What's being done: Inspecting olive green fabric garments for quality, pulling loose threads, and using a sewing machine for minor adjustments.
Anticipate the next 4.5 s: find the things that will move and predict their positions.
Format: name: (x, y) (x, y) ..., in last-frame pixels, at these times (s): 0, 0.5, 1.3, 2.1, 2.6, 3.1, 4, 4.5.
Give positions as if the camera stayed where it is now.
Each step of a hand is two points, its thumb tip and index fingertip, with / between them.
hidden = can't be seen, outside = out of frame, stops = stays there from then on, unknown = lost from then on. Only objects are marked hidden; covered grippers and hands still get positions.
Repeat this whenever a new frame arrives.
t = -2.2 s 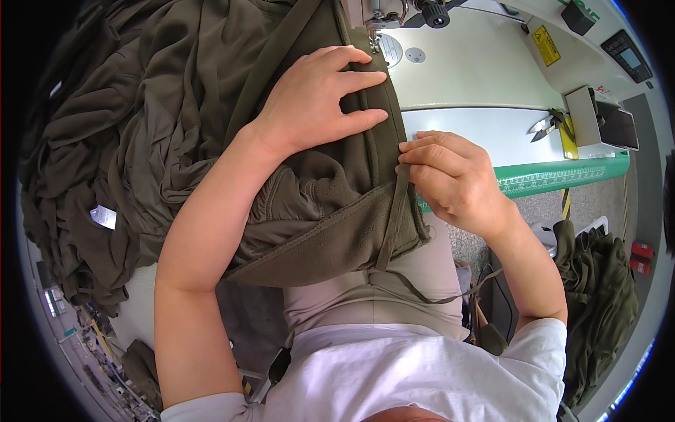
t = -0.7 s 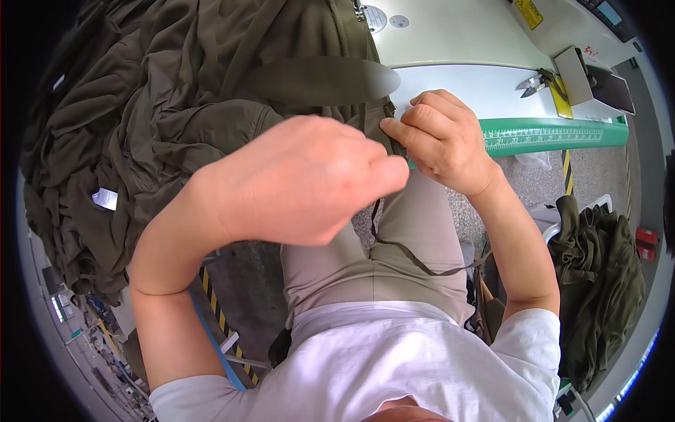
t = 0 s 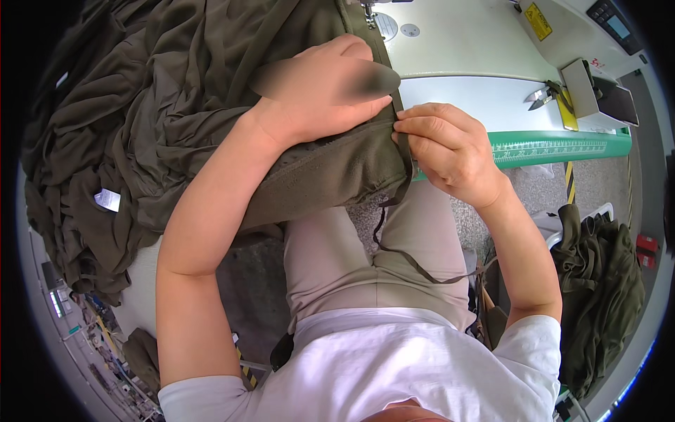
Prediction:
olive green fleece garment: (258, 100) (254, 88) (243, 70) (263, 86) (242, 82) (244, 72) (235, 59) (238, 68)
long olive fabric tape: (386, 249) (381, 241) (376, 232) (381, 245) (377, 238) (374, 230) stops
left hand: (376, 99)/(364, 72) (376, 97)/(379, 50) (369, 68)/(377, 48) (364, 195)/(371, 190) (365, 93)/(379, 67) (372, 89)/(374, 57) (365, 62)/(363, 38) (370, 79)/(365, 50)
right hand: (418, 147)/(411, 138) (421, 144)/(412, 135) (415, 119)/(400, 99) (413, 121)/(399, 104) (414, 120)/(402, 104) (415, 119)/(400, 102) (409, 87)/(393, 70) (407, 73)/(391, 60)

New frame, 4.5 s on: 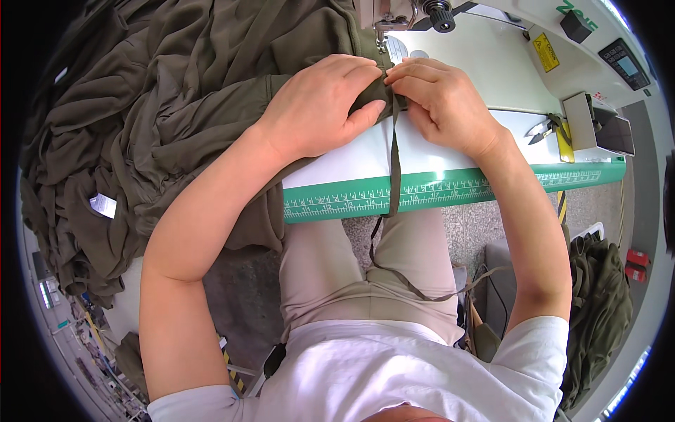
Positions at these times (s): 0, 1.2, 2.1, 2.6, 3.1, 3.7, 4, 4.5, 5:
olive green fleece garment: (243, 84) (240, 85) (236, 81) (234, 78) (234, 78) (232, 73) (231, 74) (224, 80) (249, 150)
long olive fabric tape: (372, 253) (371, 251) (370, 250) (370, 249) (371, 251) (371, 250) (370, 251) (369, 255) (394, 277)
left hand: (376, 105)/(373, 75) (381, 99)/(377, 73) (376, 92)/(375, 68) (377, 87)/(375, 65) (373, 81)/(371, 61) (370, 69)/(370, 50) (368, 66)/(368, 48) (366, 71)/(371, 55) (368, 217)/(376, 202)
right hand: (413, 100)/(399, 87) (406, 88)/(396, 80) (403, 86)/(391, 75) (405, 84)/(393, 73) (404, 85)/(393, 74) (400, 80)/(392, 70) (399, 80)/(392, 70) (411, 83)/(398, 70) (548, 126)/(538, 107)

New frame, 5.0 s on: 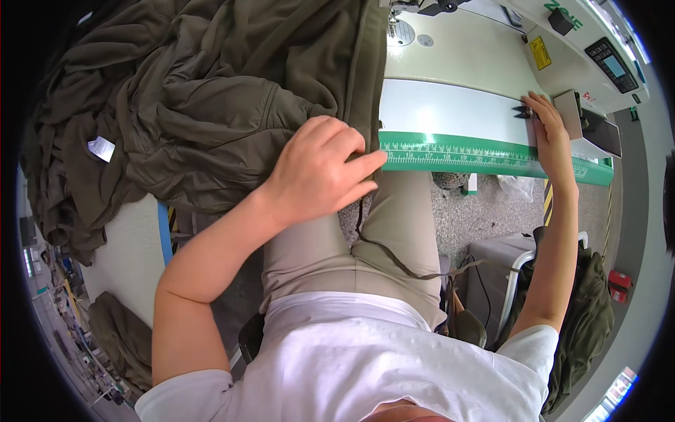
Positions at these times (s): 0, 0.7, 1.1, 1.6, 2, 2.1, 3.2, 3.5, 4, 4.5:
olive green fleece garment: (264, 95) (269, 126) (266, 126) (269, 121) (268, 92) (261, 95) (235, 159) (227, 167) (230, 174) (229, 145)
long olive fabric tape: (382, 246) (386, 258) (384, 259) (393, 267) (384, 264) stops
black thread snips: (526, 112) (424, 171) (401, 166) (479, 107) (523, 77) stops
left hand: (365, 171)/(374, 156) (373, 195)/(382, 189) (373, 196)/(381, 189) (372, 203)/(383, 199) (315, 34)/(292, 7) (288, 46)/(261, 20) (290, 145)/(273, 111) (312, 178)/(296, 134) (309, 170)/(297, 135) (305, 208)/(292, 159)
right hand: (537, 118)/(529, 100) (427, 172)/(433, 157) (400, 177)/(408, 164) (458, 123)/(471, 110) (489, 103)/(493, 76) (494, 111)/(497, 87) (311, 231)/(311, 202) (326, 208)/(320, 200) (330, 193)/(320, 198) (336, 157)/(327, 159)

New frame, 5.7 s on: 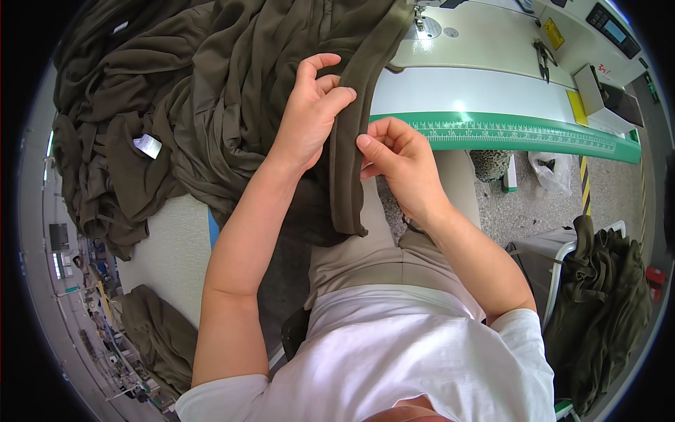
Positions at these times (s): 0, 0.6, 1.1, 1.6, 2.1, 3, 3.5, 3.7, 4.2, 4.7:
left hand: (353, 88)/(338, 60) (342, 139)/(327, 95) (340, 117)/(317, 76) (344, 105)/(340, 84) (358, 91)/(356, 95) (364, 92)/(363, 97) (364, 95)/(365, 99) (365, 97)/(365, 99) (369, 101)/(364, 107) (367, 97)/(361, 100)
right hand: (359, 139)/(359, 138) (378, 68)/(370, 75) (370, 74)/(365, 79) (368, 86)/(362, 88) (367, 98)/(364, 94) (381, 90)/(375, 94) (382, 93)/(377, 97) (382, 93)/(378, 98) (382, 97)/(381, 103) (378, 101)/(378, 106)

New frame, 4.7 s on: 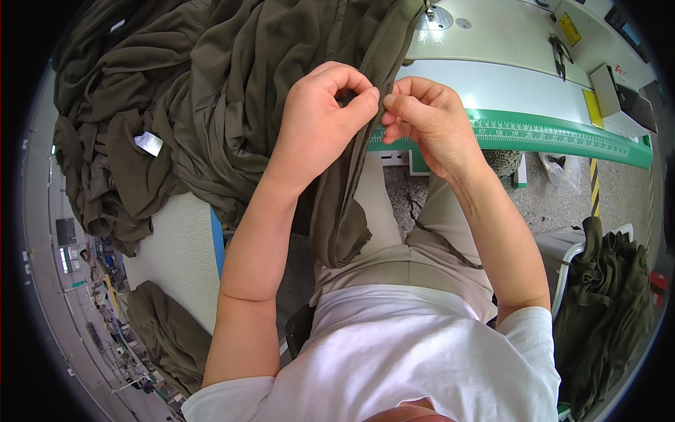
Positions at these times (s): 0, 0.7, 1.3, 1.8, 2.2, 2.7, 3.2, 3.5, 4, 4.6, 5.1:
left hand: (373, 93)/(367, 97) (373, 94)/(376, 97) (376, 96)/(375, 97) (375, 101)/(372, 100) (375, 100)/(373, 99) (373, 104)/(372, 104) (368, 101)/(368, 104) (368, 99)/(368, 102) (371, 107)/(370, 106) stops

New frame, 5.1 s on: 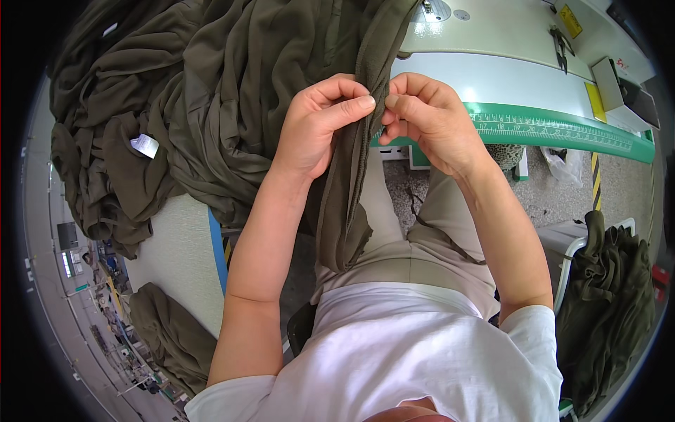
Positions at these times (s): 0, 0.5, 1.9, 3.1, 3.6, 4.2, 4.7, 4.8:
olive green fleece garment: (272, 103) (272, 104) (273, 107) (287, 112) stops
left hand: (365, 100)/(369, 99) (374, 105)/(365, 91) (375, 127)/(362, 88) (389, 143)/(389, 123) (374, 118)/(375, 93) (368, 103)/(366, 108) (395, 137)/(375, 93) (403, 145)/(379, 93)
right hand: (387, 94)/(386, 100) (390, 90)/(385, 99) (378, 95)/(379, 106) (398, 108)/(389, 101) (395, 105)/(384, 101) (388, 105)/(380, 101) (395, 100)/(386, 100) (402, 97)/(393, 99)

